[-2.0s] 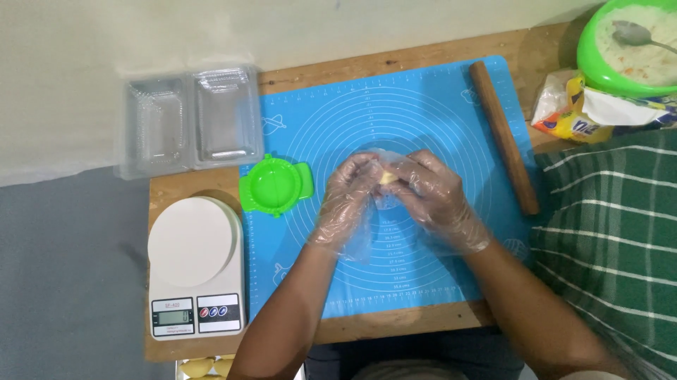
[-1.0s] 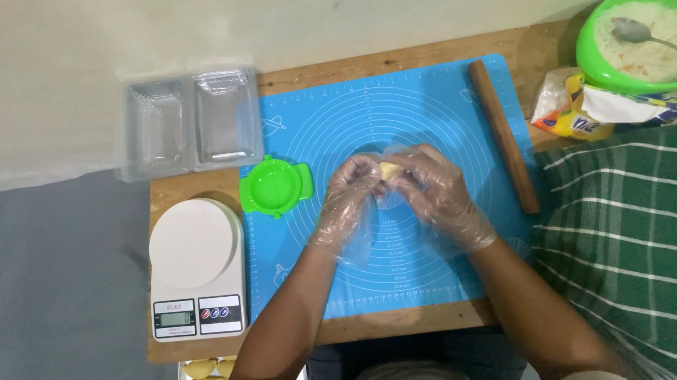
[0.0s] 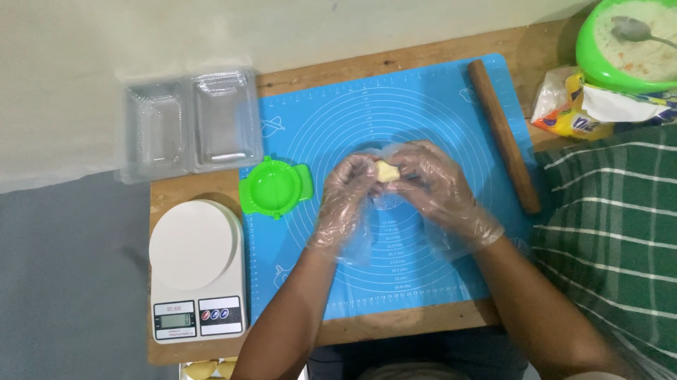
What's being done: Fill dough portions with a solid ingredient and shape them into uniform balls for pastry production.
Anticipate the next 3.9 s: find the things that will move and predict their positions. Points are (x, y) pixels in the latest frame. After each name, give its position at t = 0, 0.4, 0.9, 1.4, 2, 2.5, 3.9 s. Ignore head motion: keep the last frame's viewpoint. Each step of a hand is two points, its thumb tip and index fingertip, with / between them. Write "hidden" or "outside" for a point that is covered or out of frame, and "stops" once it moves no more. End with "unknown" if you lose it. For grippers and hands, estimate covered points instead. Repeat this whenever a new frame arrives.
left hand: (380, 163)/(379, 158) (384, 167)/(389, 163) (391, 170)/(391, 161) (391, 170)/(394, 167) (382, 167)/(381, 167) (378, 165)/(377, 165) (384, 169)/(385, 169)
right hand: (383, 184)/(385, 162) (395, 179)/(401, 171) (393, 176)/(398, 167) (393, 173)/(393, 165) (386, 181)/(388, 160) (387, 181)/(381, 167) (393, 170)/(396, 160)

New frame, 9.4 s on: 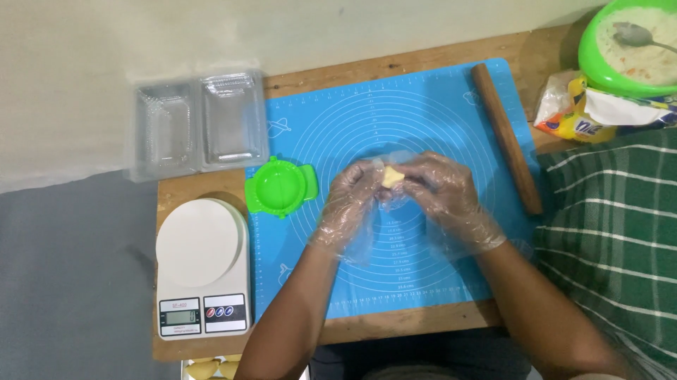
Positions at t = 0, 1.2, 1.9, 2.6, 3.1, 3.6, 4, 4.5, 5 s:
left hand: (385, 166)/(389, 165) (395, 177)/(390, 165) (408, 174)/(397, 160) (406, 179)/(395, 156) (412, 180)/(399, 162) (397, 180)/(391, 172) (409, 182)/(399, 167) (408, 177)/(393, 166) (403, 178)/(387, 148)
right hand: (396, 180)/(394, 167) (395, 183)/(393, 173) (395, 179)/(393, 164) (403, 177)/(397, 166) (403, 168)/(400, 165) (403, 169)/(402, 168) (405, 171)/(401, 167) (399, 170)/(397, 163) (395, 181)/(403, 152)

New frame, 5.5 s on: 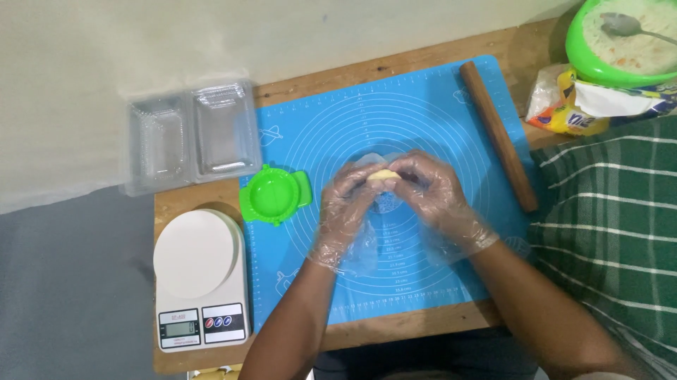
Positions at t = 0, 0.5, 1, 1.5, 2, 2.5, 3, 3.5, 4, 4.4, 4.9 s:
left hand: (388, 181)/(382, 164) (390, 178)/(384, 169) (392, 177)/(378, 164) (388, 176)/(380, 167) (388, 177)/(380, 166) (398, 183)/(389, 169) (394, 183)/(380, 161) (394, 179)/(388, 162) (373, 178)/(381, 182) (377, 175)/(384, 164) (381, 176)/(388, 175)
right hand: (382, 181)/(383, 172) (384, 178)/(385, 171) (386, 175)/(387, 171) (386, 176)/(386, 177) (379, 185)/(381, 164) (385, 179)/(387, 171) (386, 179)/(385, 163) (385, 183)/(391, 164) (374, 194)/(377, 162) (387, 181)/(386, 172) (389, 189)/(381, 177)

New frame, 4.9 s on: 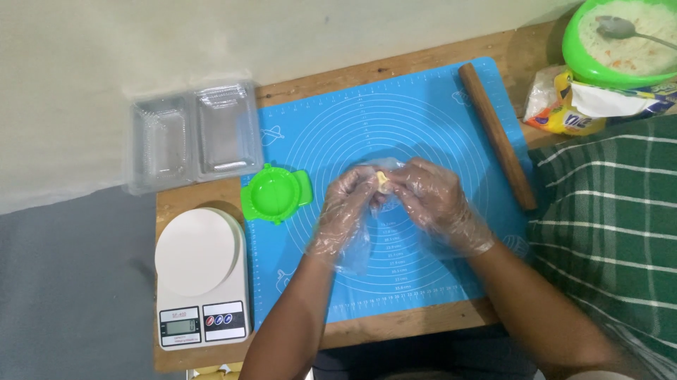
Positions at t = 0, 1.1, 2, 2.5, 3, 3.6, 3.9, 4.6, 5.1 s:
left hand: (383, 174)/(390, 173) (372, 175)/(375, 174) (369, 169)/(379, 170) (380, 170)/(390, 178) (369, 173)/(378, 173) (377, 179)/(384, 181) (372, 172)/(380, 178) (373, 173)/(379, 176) (374, 180)/(376, 182)
right hand: (390, 187)/(382, 175) (379, 192)/(383, 179) (379, 192)/(375, 174) (389, 190)/(383, 175) (383, 187)/(378, 177) (388, 185)/(386, 180) (385, 191)/(381, 181) (376, 193)/(379, 176) (375, 194)/(378, 168)

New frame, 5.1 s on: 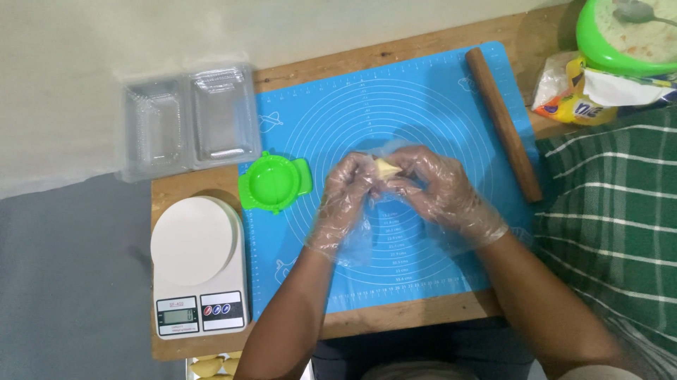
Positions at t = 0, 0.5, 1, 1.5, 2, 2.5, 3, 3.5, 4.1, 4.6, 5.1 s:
small yellow dough piece: (386, 169) (387, 167) (388, 167) (390, 169) (387, 165) (386, 170) (389, 171) (385, 166) (387, 165) (393, 162) (387, 153)
left hand: (378, 168)/(379, 171) (382, 166)/(382, 164) (382, 172)/(385, 149) (387, 173)/(386, 154) (394, 173)/(389, 157) (390, 169)/(379, 153) (394, 171)/(383, 152) (395, 167)/(383, 143) (390, 166)/(379, 151) (391, 163)/(384, 150) (391, 158)/(386, 146)
right hand: (379, 184)/(383, 157) (388, 170)/(393, 153) (402, 169)/(393, 164) (399, 170)/(392, 164) (387, 173)/(385, 154) (393, 170)/(389, 161) (402, 162)/(394, 162) (394, 165)/(394, 163) (397, 157)/(394, 163) (402, 156)/(400, 160) (388, 159)/(391, 149)

